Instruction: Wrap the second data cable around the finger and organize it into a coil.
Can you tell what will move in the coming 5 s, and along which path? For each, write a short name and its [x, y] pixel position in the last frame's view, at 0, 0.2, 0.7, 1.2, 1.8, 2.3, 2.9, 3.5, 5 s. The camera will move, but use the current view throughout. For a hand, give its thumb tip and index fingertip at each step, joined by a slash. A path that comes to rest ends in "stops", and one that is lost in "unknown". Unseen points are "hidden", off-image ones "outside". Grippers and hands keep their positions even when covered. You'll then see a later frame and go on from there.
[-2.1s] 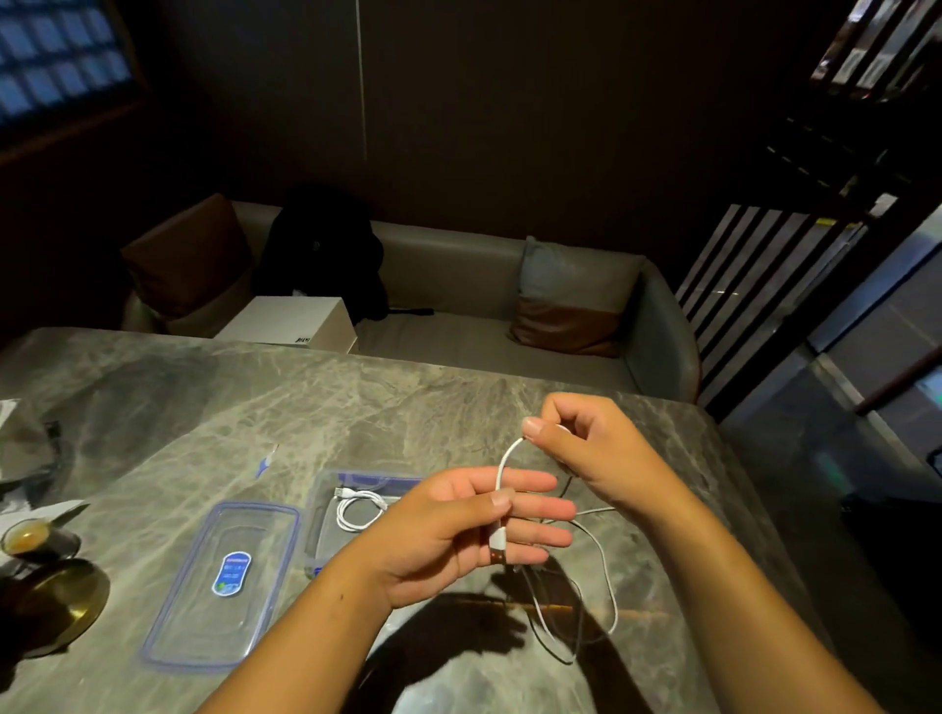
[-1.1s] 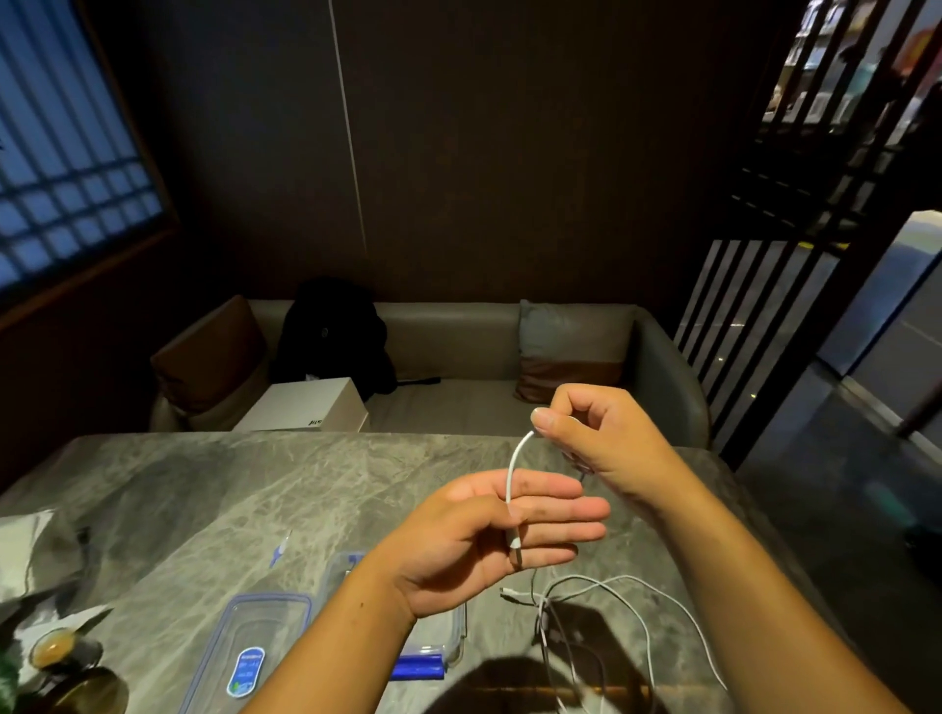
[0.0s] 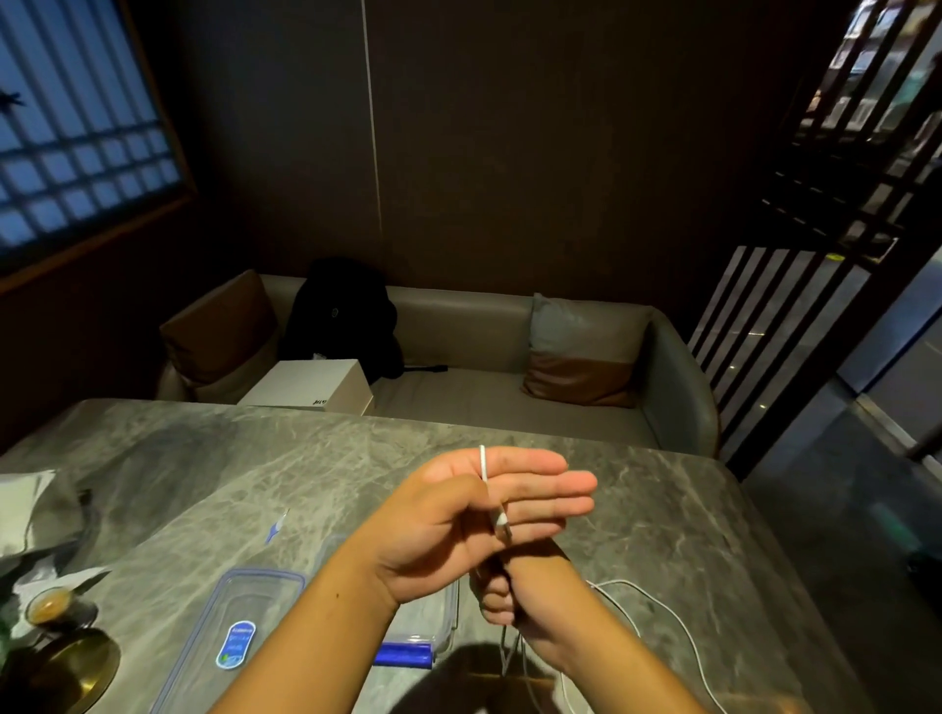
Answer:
white USB cable with orange plug insert: [487, 478] [474, 488] [487, 543] [516, 555] [525, 532] [528, 533] [496, 512] [505, 524] [532, 531]
left hand: [513, 500]/[569, 468] [491, 494]/[541, 461] [501, 524]/[546, 499] [516, 552]/[562, 530] [546, 563]/[604, 554] [562, 552]/[616, 549] [518, 489]/[563, 467] [519, 490]/[554, 475] [561, 539]/[592, 522]
right hand: [480, 545]/[482, 562] [480, 545]/[479, 614] [518, 575]/[522, 600] [545, 512]/[555, 525] [514, 479]/[536, 476] [510, 470]/[519, 492] [496, 543]/[487, 580] [518, 593]/[535, 630] [545, 466]/[537, 488]

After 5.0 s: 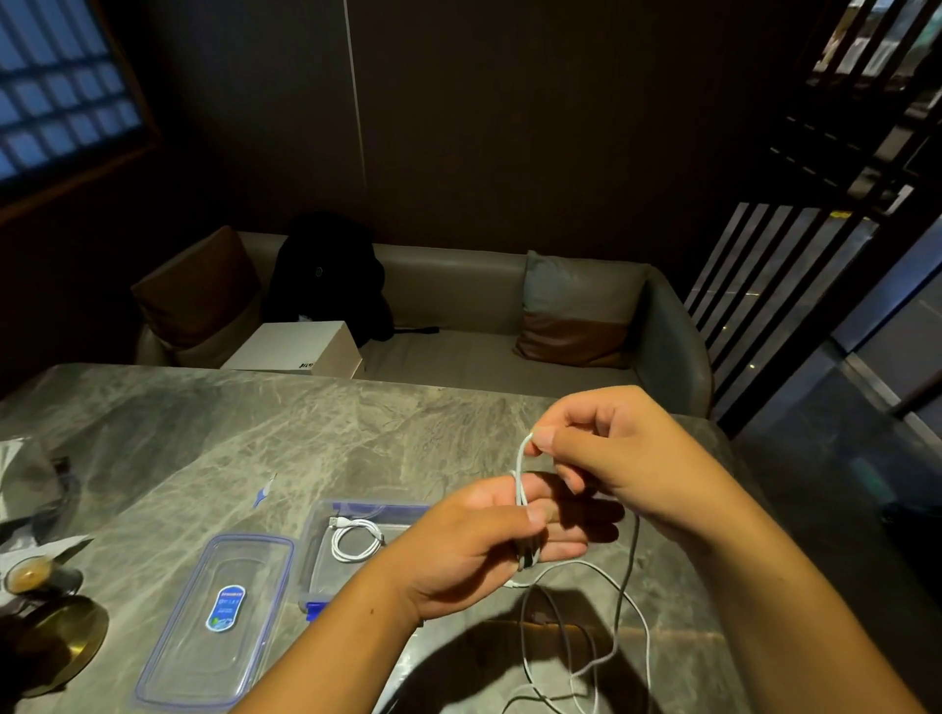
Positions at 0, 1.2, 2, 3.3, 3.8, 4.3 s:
white USB cable with orange plug insert: [523, 501] [486, 492] [489, 490] [514, 512] [523, 514] [495, 509]
left hand: [553, 508]/[586, 489] [506, 461]/[554, 438] [515, 490]/[545, 474] [545, 529]/[579, 519] [552, 529]/[599, 513] [514, 481]/[558, 453]
right hand: [537, 432]/[528, 456] [495, 528]/[499, 555] [502, 538]/[500, 565] [513, 446]/[518, 467] [513, 469]/[520, 493] [487, 547]/[487, 561]

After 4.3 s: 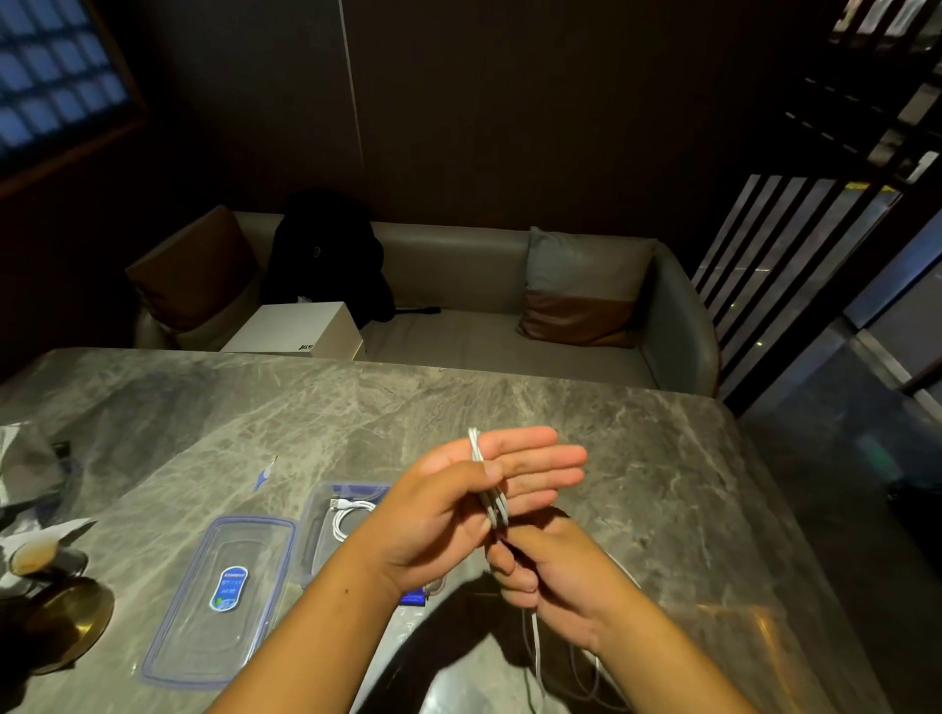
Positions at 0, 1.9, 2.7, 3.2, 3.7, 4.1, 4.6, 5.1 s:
white USB cable with orange plug insert: [492, 493] [531, 518] [506, 532] [485, 508] [501, 513] [504, 520] [506, 547] [523, 537]
left hand: [510, 466]/[557, 437] [564, 522]/[608, 519] [528, 504]/[590, 488] [505, 469]/[545, 453] [521, 476]/[560, 461] [534, 492]/[570, 483] [521, 491]/[586, 535] [540, 486]/[579, 527]
right hand: [485, 531]/[484, 545] [525, 429]/[524, 450] unknown

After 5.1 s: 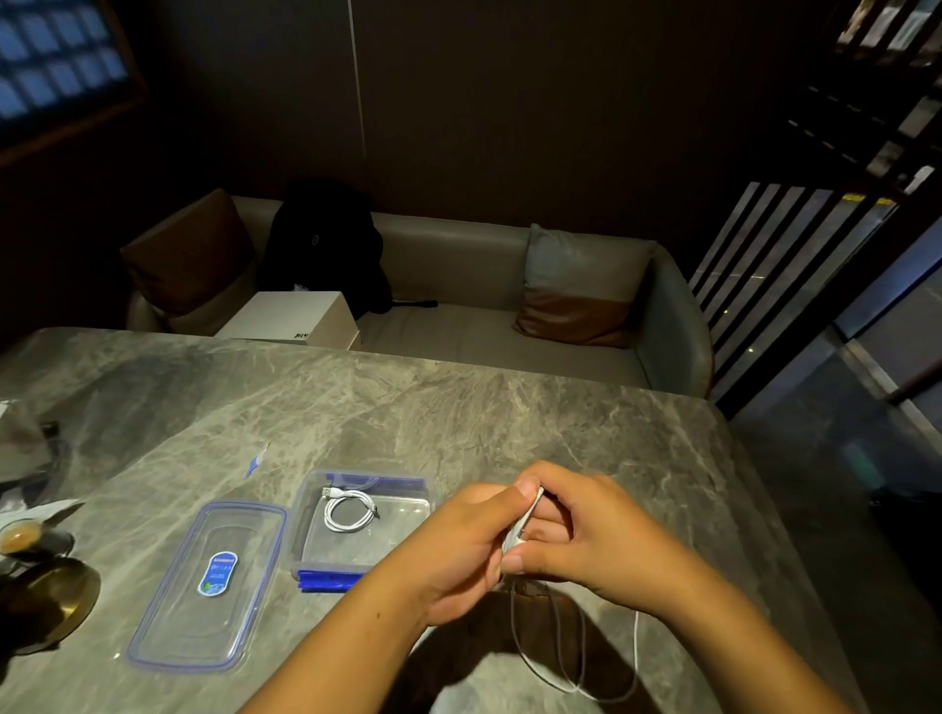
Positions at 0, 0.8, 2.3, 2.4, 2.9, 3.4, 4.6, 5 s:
white USB cable with orange plug insert: [518, 527] [535, 511] [508, 535] [509, 536] [507, 559] [505, 545] [514, 539] [502, 536]
left hand: [537, 477]/[574, 519] [531, 526]/[535, 484] [487, 507]/[503, 499] [488, 499]/[503, 505] [492, 536]/[507, 507] [486, 506]/[494, 534] [496, 492]/[510, 513] [484, 485]/[494, 508]
right hand: [499, 562]/[514, 515] [521, 502]/[526, 517] [526, 524]/[515, 517] [523, 526]/[518, 521] [520, 533]/[521, 520] [523, 521]/[525, 511] [533, 521]/[523, 502] [525, 527]/[508, 519]

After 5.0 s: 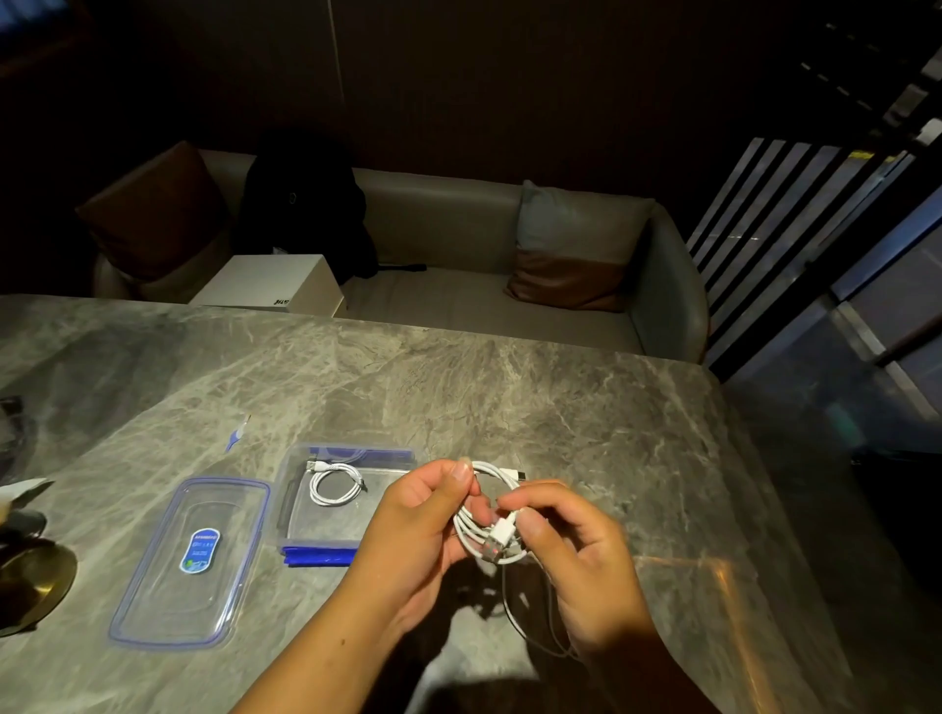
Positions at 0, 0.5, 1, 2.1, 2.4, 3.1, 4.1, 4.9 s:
white USB cable with orange plug insert: [492, 518] [497, 521] [509, 517] [499, 562] [493, 556] [488, 560] [498, 546] [488, 552]
left hand: [473, 465]/[483, 488] [482, 479]/[496, 493] [501, 487]/[501, 509] [486, 522]/[495, 539] [474, 523]/[488, 535] [477, 519]/[496, 519] [483, 516]/[505, 504] [473, 524]/[486, 513]
right hand: [516, 509]/[497, 502] [513, 507]/[515, 458] [526, 488]/[526, 483] [536, 483]/[529, 511] [531, 492]/[528, 518] [490, 546]/[494, 526] [520, 503]/[500, 506] [518, 511]/[514, 523]

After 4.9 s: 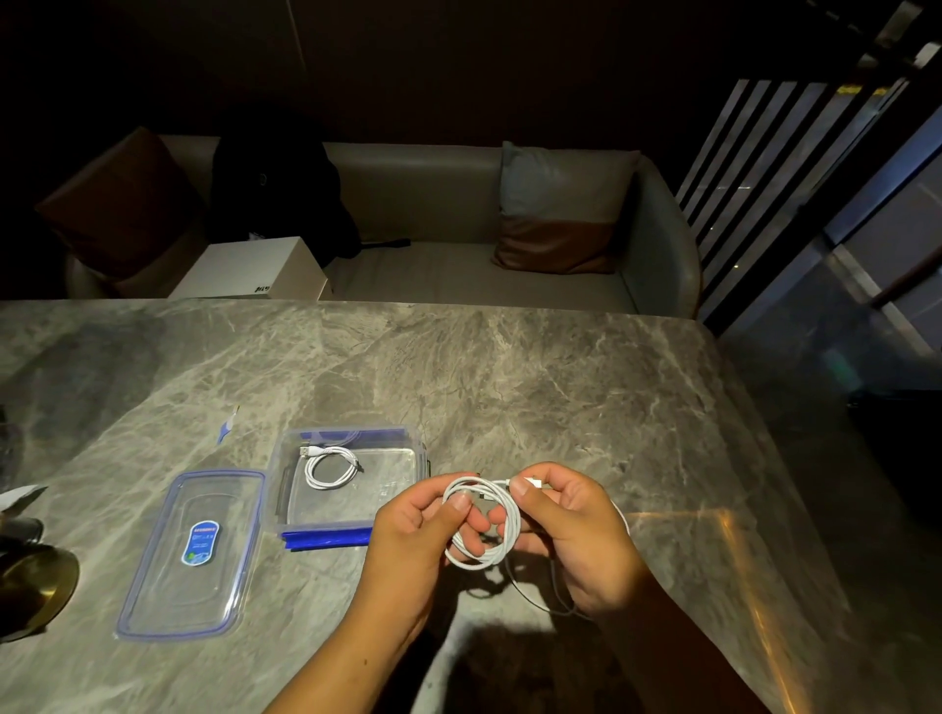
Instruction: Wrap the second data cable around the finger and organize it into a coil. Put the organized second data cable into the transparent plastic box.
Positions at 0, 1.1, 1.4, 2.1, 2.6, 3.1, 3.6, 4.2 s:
white USB cable with orange plug insert: [481, 523] [433, 523] [424, 469] [344, 457] stops
left hand: [464, 495]/[477, 484] [426, 512]/[442, 511] [397, 480]/[405, 486] [326, 472]/[330, 479] [331, 477]/[317, 483] [336, 480]/[320, 478] [337, 479]/[323, 481] [338, 474]/[321, 470]
right hand: [509, 480]/[506, 492] [464, 513]/[447, 491] [440, 482]/[435, 496] [369, 454]/[370, 466] [367, 469]/[365, 473] [374, 462]/[380, 462] [375, 463]/[376, 464] [362, 463]/[375, 445]

